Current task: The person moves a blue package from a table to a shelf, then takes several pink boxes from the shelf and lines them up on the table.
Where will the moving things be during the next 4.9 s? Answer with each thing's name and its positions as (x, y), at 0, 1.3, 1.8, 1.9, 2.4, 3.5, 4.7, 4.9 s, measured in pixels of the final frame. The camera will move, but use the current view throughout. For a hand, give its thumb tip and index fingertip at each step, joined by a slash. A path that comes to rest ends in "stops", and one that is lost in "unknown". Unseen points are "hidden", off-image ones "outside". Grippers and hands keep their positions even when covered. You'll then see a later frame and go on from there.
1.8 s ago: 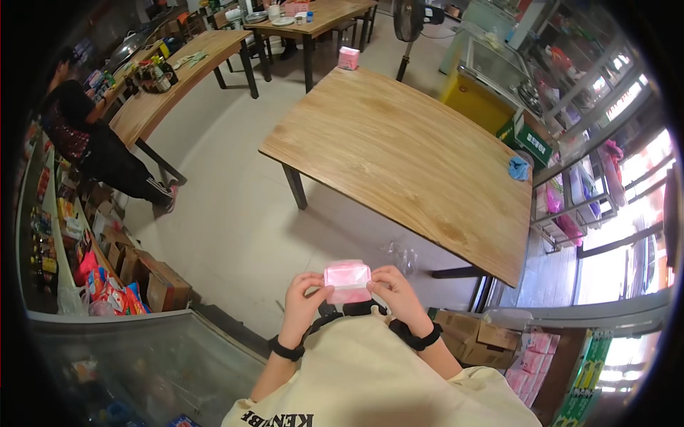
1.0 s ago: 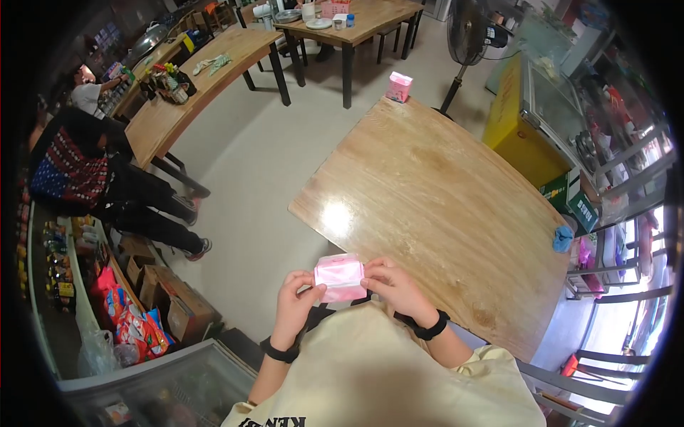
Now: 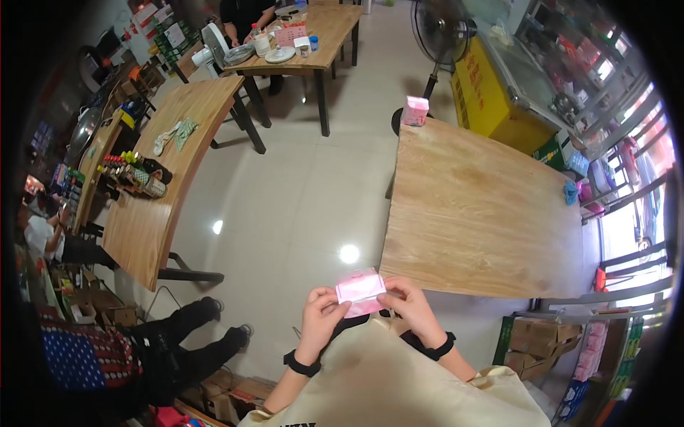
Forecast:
pink tissue pack: (360, 292) (393, 164) (418, 131) (417, 132) (418, 127) stops
left hand: (348, 304)/(346, 299) (382, 136)/(383, 137) (404, 117)/(407, 118) (405, 123)/(407, 124) (408, 114)/(410, 117) (387, 223)/(401, 229) (439, 421)/(466, 407) (468, 407)/(488, 387)
right hand: (380, 296)/(379, 293) (407, 163)/(408, 160) (428, 124)/(431, 125) (427, 123)/(430, 124) (427, 116)/(430, 117) (384, 313)/(388, 313) outside outside

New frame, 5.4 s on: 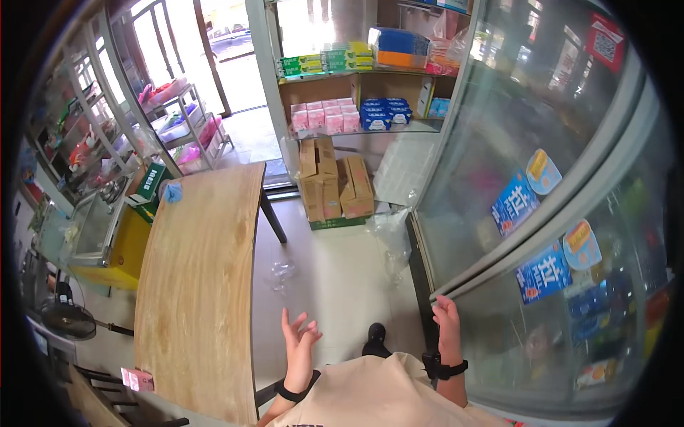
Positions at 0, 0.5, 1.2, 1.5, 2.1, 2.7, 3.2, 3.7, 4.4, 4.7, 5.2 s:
pink tissue pack: (335, 124) (335, 124) (335, 124) (335, 124) (335, 124) (335, 122) (323, 147) (308, 178) (348, 270) (350, 294) (272, 330)
left hand: (310, 330)/(285, 310) (349, 258)/(322, 252) (306, 167)/(289, 169) (296, 152)/(292, 153) (320, 115)/(323, 119) (327, 108)/(326, 112) (314, 139)/(316, 145) (312, 170)/(315, 173) (364, 273)/(365, 278) (371, 299)/(370, 301) (280, 341)/(278, 344)
right hand: (437, 308)/(437, 298) (449, 241)/(444, 238) (391, 166)/(390, 165) (375, 156)/(374, 155) (358, 123)/(356, 125) (342, 116)/(343, 118) (327, 133)/(328, 135) (307, 151)/(310, 153) (351, 245)/(353, 241) (350, 269)/(351, 264) (257, 307)/(259, 305)

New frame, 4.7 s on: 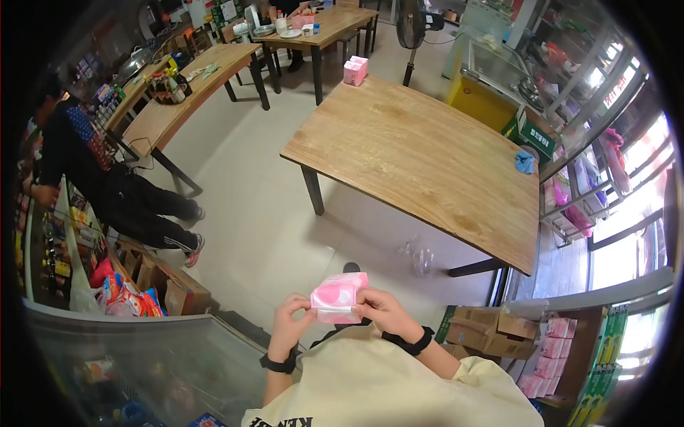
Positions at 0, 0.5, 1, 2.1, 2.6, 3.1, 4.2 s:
pink tissue pack: (339, 298) (343, 205) (366, 182) (346, 80) stops
left hand: (316, 311)/(314, 308) (322, 202)/(321, 199) (354, 159)/(349, 160) (343, 72)/(343, 72) (340, 71)/(338, 70) (333, 102)/(333, 103) (447, 324)/(461, 317)
right hand: (355, 309)/(361, 313) (365, 196)/(367, 200) (383, 172)/(384, 173) (349, 70)/(352, 72) (350, 71)/(355, 73) (375, 102)/(374, 103) (423, 388)/(427, 381)

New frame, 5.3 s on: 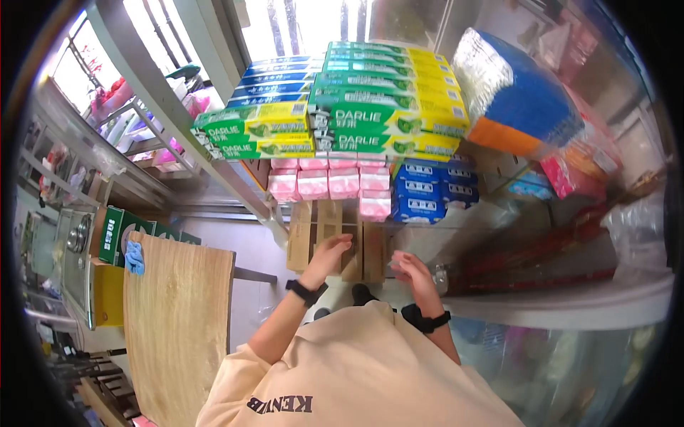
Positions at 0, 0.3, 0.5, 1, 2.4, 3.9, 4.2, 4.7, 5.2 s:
pink tissue pack: (375, 206) (376, 205) (375, 208) (342, 275) outside outside outside outside outside
left hand: (347, 244)/(351, 235) (365, 209)/(362, 199) (368, 217)/(362, 204) (324, 285)/(324, 283) outside outside outside outside outside
right hand: (403, 261)/(397, 253) (395, 213)/(396, 202) (390, 216)/(389, 203) (348, 270)/(350, 270) outside outside outside outside outside

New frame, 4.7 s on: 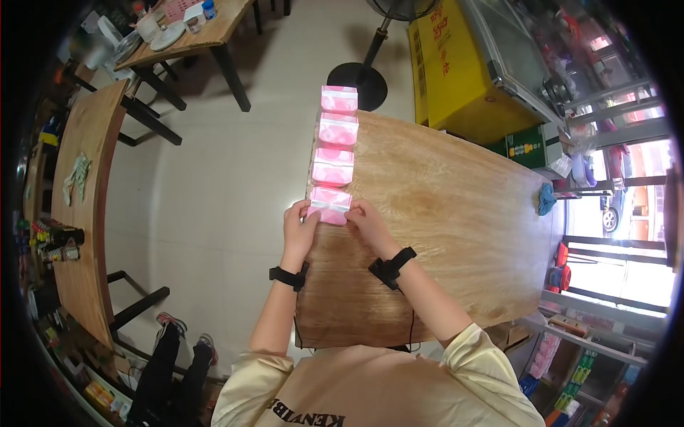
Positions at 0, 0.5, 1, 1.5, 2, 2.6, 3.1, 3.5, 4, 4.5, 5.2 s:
pink tissue pack: (536, 369) (536, 369) (536, 369) (536, 369) (536, 369) (536, 369) (536, 369) (536, 369) (534, 370) (531, 376) (514, 379)
left hand: (317, 213)/(311, 202) (312, 213)/(301, 200) (344, 321)/(337, 301) (452, 403)/(457, 388) outside/(476, 423) outside/(496, 417) (528, 394)/(531, 387) (529, 386)/(529, 382) (543, 378)/(542, 374) (543, 378)/(540, 377) (518, 394)/(516, 394)
right hand: (347, 213)/(345, 211) (349, 210)/(348, 196) (435, 318)/(431, 307) (469, 406)/(472, 398) outside outside outside/(499, 424) (505, 415)/(505, 412) (537, 386)/(539, 381) (537, 385)/(537, 383) (525, 392)/(526, 392)

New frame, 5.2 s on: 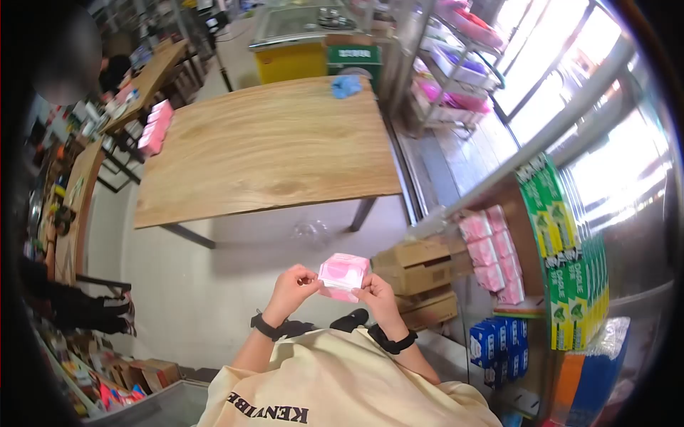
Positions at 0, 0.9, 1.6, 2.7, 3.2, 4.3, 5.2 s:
pink tissue pack: (343, 276) (172, 306) (139, 222) (129, 175) (144, 163) (146, 157) (146, 157)
left hand: (319, 283)/(315, 284) (147, 322)/(147, 321) (119, 231)/(119, 231) (114, 170)/(115, 171) (132, 162)/(133, 163) (130, 181)/(133, 177) (180, 284)/(199, 265)
right hand: (353, 289)/(358, 289) (156, 312)/(160, 309) (130, 211)/(131, 209) (123, 165)/(124, 165) (139, 155)/(140, 155) (151, 162)/(159, 160) (215, 371)/(214, 366)

